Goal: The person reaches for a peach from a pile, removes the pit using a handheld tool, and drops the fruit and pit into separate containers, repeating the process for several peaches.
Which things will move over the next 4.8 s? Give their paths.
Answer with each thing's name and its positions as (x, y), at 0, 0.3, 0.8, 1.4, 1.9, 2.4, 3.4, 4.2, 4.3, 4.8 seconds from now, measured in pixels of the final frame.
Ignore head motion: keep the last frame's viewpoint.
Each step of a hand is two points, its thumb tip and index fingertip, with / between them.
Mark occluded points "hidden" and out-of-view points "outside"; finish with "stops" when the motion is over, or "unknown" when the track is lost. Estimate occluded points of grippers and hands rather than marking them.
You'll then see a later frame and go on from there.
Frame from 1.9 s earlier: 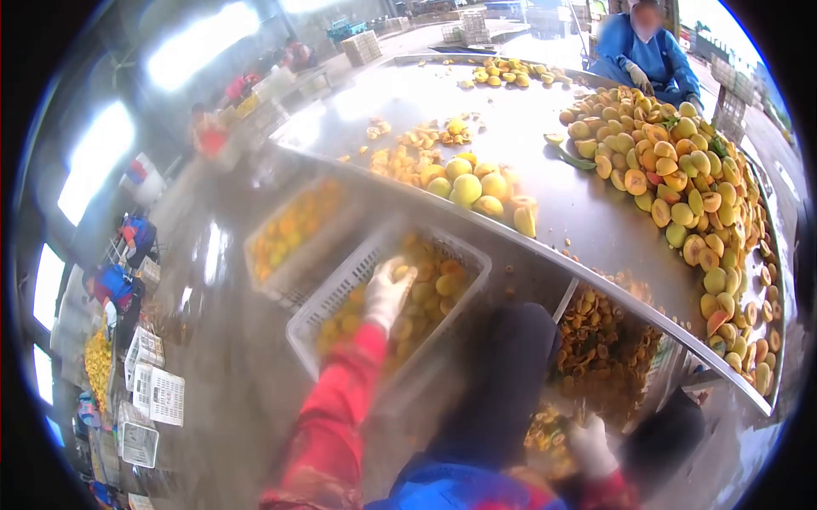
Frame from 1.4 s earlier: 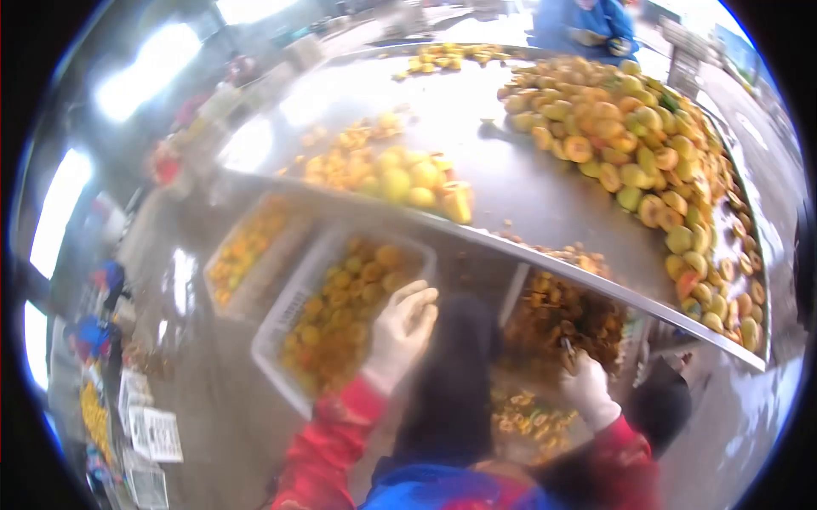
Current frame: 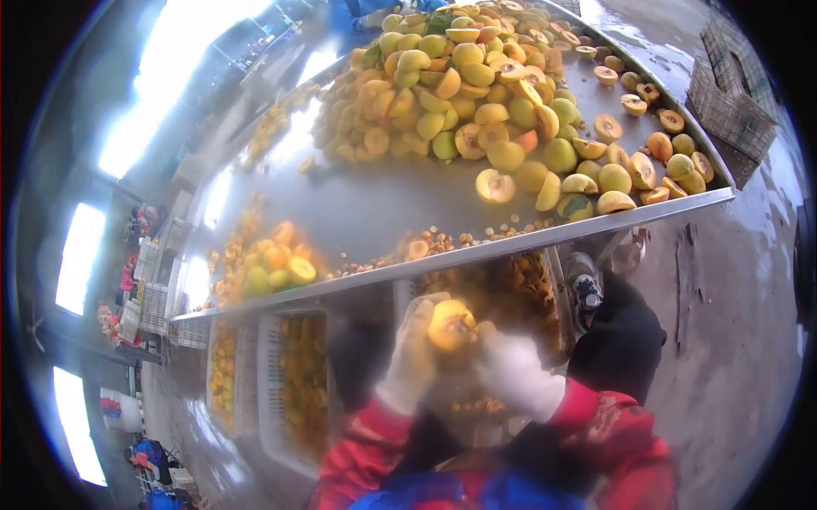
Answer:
metal pitting tool: (479, 330) (472, 329) (465, 301) (478, 297) (480, 328) (473, 334) (460, 353) (466, 346) (462, 348) (459, 348)
yellow peach half: (451, 325) (444, 326) (450, 318) (451, 329) (453, 327) (456, 329) (464, 331) (463, 331) (461, 335) (403, 353)
left hand: (430, 309)/(445, 297) (423, 302)/(453, 299) (438, 308)/(459, 299) (429, 295)/(456, 289) (425, 304)/(458, 302) (429, 302)/(461, 306) (453, 316)/(465, 311) (465, 319)/(477, 314) (460, 319)/(471, 314) (371, 332)/(408, 324)
right hand: (470, 357)/(484, 342) (469, 351)/(482, 339) (459, 324)/(470, 310) (463, 310)/(460, 316) (481, 345)/(491, 338) (483, 352)/(487, 346) (454, 373)/(448, 379) (459, 370)/(479, 382) (454, 372)/(471, 383) (445, 373)/(455, 366)

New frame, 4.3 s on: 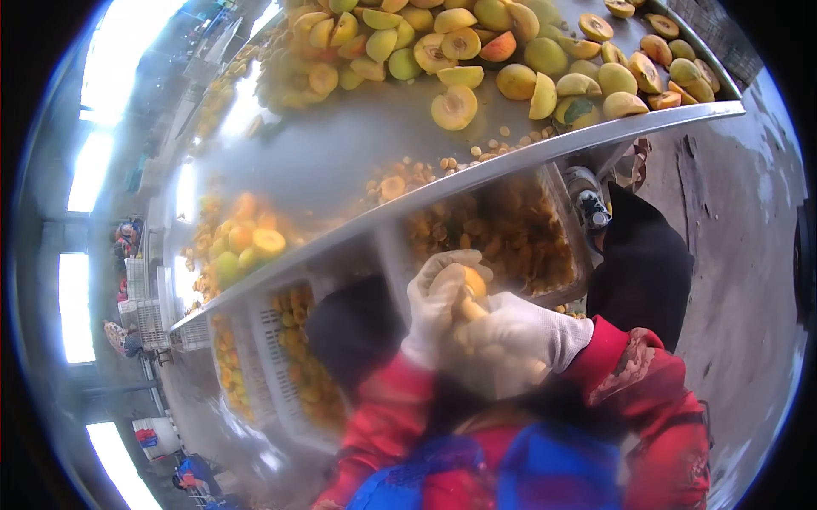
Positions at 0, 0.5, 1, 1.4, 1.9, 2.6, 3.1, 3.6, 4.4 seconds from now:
metal pitting tool: (468, 303) (464, 300) (426, 363) (510, 300) (485, 308) (480, 293) (475, 278) (463, 280) (464, 287)
yellow peach half: (463, 286) (398, 319) (410, 356) (317, 401) (300, 409) hidden hidden hidden hidden
yellow peach half: (454, 108) (454, 108) (454, 108) (454, 108) (454, 108) (464, 107) (428, 265) (441, 277) (448, 284)
left hand: (460, 267)/(471, 256) (353, 304)/(397, 282) (371, 349)/(417, 324) (288, 394)/(303, 368) (302, 402)/(302, 402) (465, 101)/(441, 88) (411, 250)/(415, 228) (410, 253)/(446, 247) (421, 254)/(450, 252)
right hand: (463, 335)/(487, 346) (453, 334)/(463, 322) (419, 373)/(428, 357) (500, 317)/(502, 308) (480, 326)/(482, 319) (480, 300)/(493, 286) (469, 310)/(480, 301) (467, 304)/(481, 289) (479, 304)/(481, 297)

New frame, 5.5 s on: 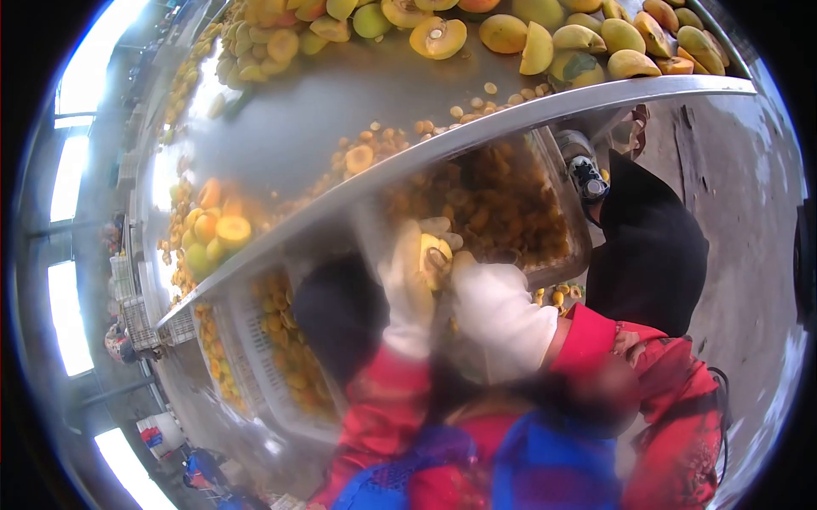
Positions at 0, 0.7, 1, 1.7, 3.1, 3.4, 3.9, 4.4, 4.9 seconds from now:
metal pitting tool: (451, 261) (455, 255) (452, 259) (464, 274) (460, 316) (463, 314) (459, 321) (461, 315) (459, 301)
yellow peach half: (433, 260) (440, 255) (441, 264) (455, 272) (450, 296) (449, 301) (450, 302) (458, 292) (453, 263)
left hand: (436, 232)/(441, 231) (426, 222)/(440, 218) (430, 229)/(455, 232) (454, 240)/(478, 247) (452, 285)/(467, 273) (457, 296)/(472, 282) (455, 290)/(469, 276) (458, 278)/(476, 270) (433, 242)/(447, 229)
right hand: (461, 302)/(464, 284) (469, 289)/(476, 265) (472, 292)/(476, 262) (476, 316)/(487, 295) (460, 351)/(464, 353) (474, 338)/(484, 331) (456, 342)/(460, 346) (457, 344)/(459, 346) (449, 334)/(446, 341)

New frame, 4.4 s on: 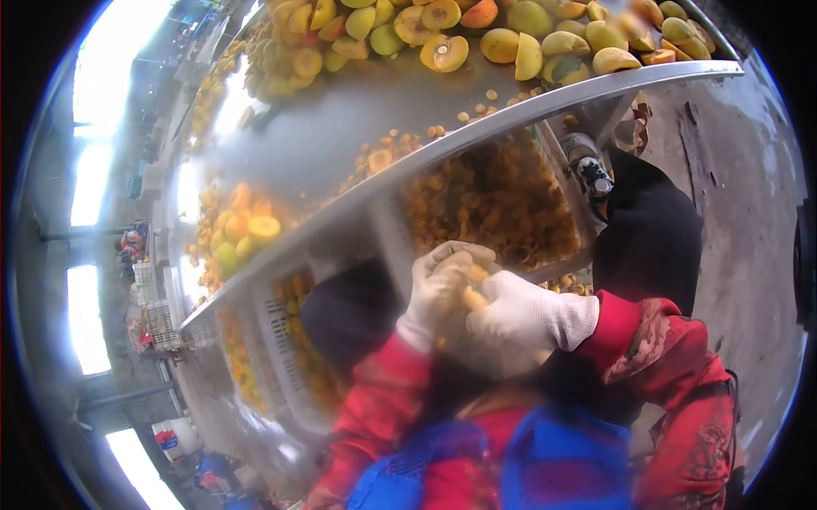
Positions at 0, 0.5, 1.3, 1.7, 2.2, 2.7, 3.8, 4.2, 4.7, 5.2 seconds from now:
metal pitting tool: (472, 297) (468, 279) (412, 320) (400, 341) (513, 282) (513, 285) (476, 194) (459, 222) (450, 242) (455, 252)
yellow peach half: (470, 277) (463, 250) (393, 309) (379, 339) (303, 402) hidden hidden hidden hidden hidden
yellow peach half: (444, 54) (444, 54) (444, 54) (444, 54) (444, 54) (444, 54) (441, 81) (427, 259) (411, 262) (428, 254)
left hand: (467, 260)/(485, 255) (445, 228)/(458, 218) (350, 306)/(375, 271) (363, 338)/(373, 309) (309, 400)/(297, 393) (341, 405)/(336, 405) (433, 69)/(422, 48) (386, 238)/(408, 236) (380, 244)/(413, 229) (387, 237)/(424, 218)
right hand: (469, 323)/(470, 327) (459, 309)/(457, 317) (400, 342)/(413, 319) (400, 350)/(406, 339) (497, 289)/(499, 286) (504, 298)/(506, 296) (480, 212)/(477, 207) (442, 241)/(449, 243) (447, 261)/(465, 249) (478, 267)/(483, 262)

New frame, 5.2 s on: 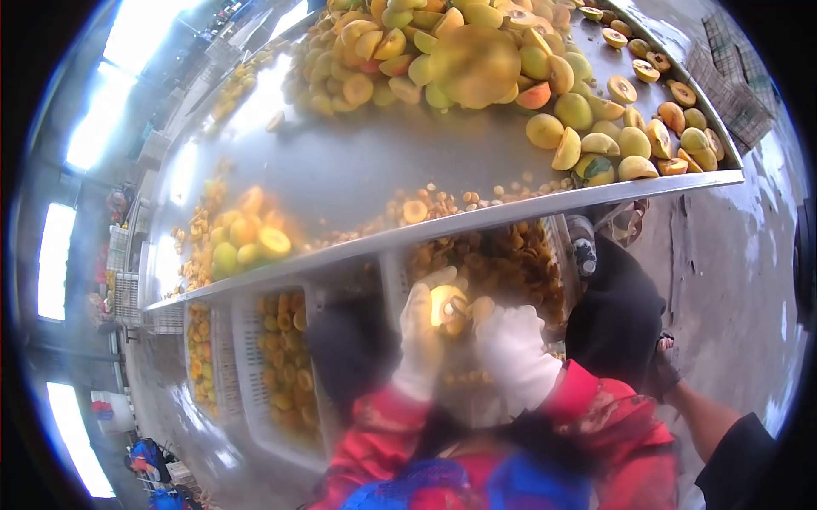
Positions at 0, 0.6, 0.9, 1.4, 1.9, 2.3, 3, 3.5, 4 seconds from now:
metal pitting tool: (466, 310) (464, 317) (472, 316) (451, 341) (431, 373) (425, 396) (432, 400) (437, 387) (426, 356)
yellow peach half: (448, 310) (455, 313) (456, 317) (434, 343) (417, 359) (397, 387) (416, 385) (425, 364) (424, 332)
left hand: (416, 288)/(448, 275) (433, 290)/(459, 286) (446, 284)/(463, 291) (436, 320)/(445, 317) (410, 339)/(432, 328) (393, 375)/(424, 350) (412, 370)/(443, 346) (415, 344)/(447, 327) (406, 308)/(430, 294)
right hand: (484, 327)/(489, 323) (477, 340)/(481, 328) (477, 346)/(480, 333) (456, 375)/(460, 355) (429, 403)/(427, 397) (430, 422)/(434, 418) (428, 427)/(436, 429) (432, 409)/(435, 413) (417, 385)/(412, 385)

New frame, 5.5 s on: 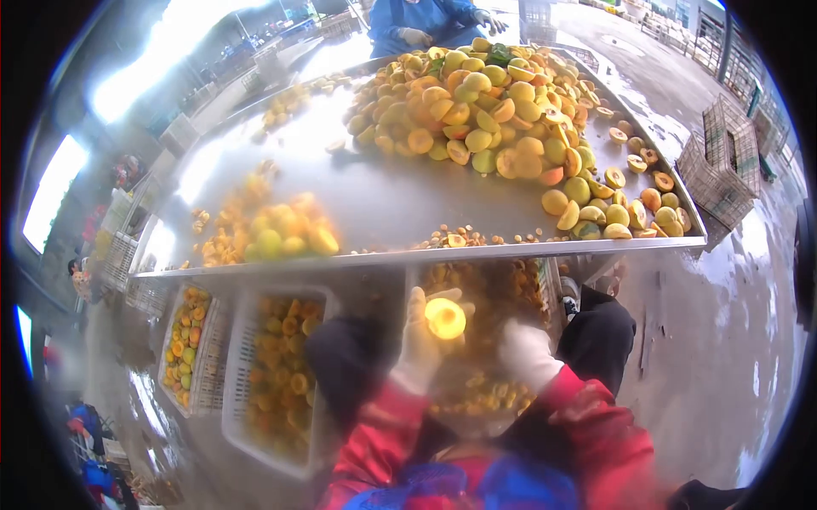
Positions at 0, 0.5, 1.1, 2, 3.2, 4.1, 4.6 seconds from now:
metal pitting tool: hidden (464, 329) (508, 387) hidden (595, 256) (485, 277) (503, 328)
yellow peach half: (444, 319) (455, 325) (329, 380) hidden hidden hidden hidden
yellow peach half: hidden hidden hidden hidden hidden (450, 296) (405, 333)
left hand: (418, 289)/(455, 291) (430, 309)/(461, 298) (314, 369)/(325, 354) (291, 402)/(278, 399) (310, 361)/(310, 339) (414, 341)/(404, 304) (363, 310)/(415, 304)
right hand: (490, 342)/(495, 334) (451, 337)/(455, 323) (493, 391)/(494, 393) (480, 398)/(484, 397) (582, 262)/(586, 261) (466, 283)/(460, 293) (488, 345)/(489, 347)

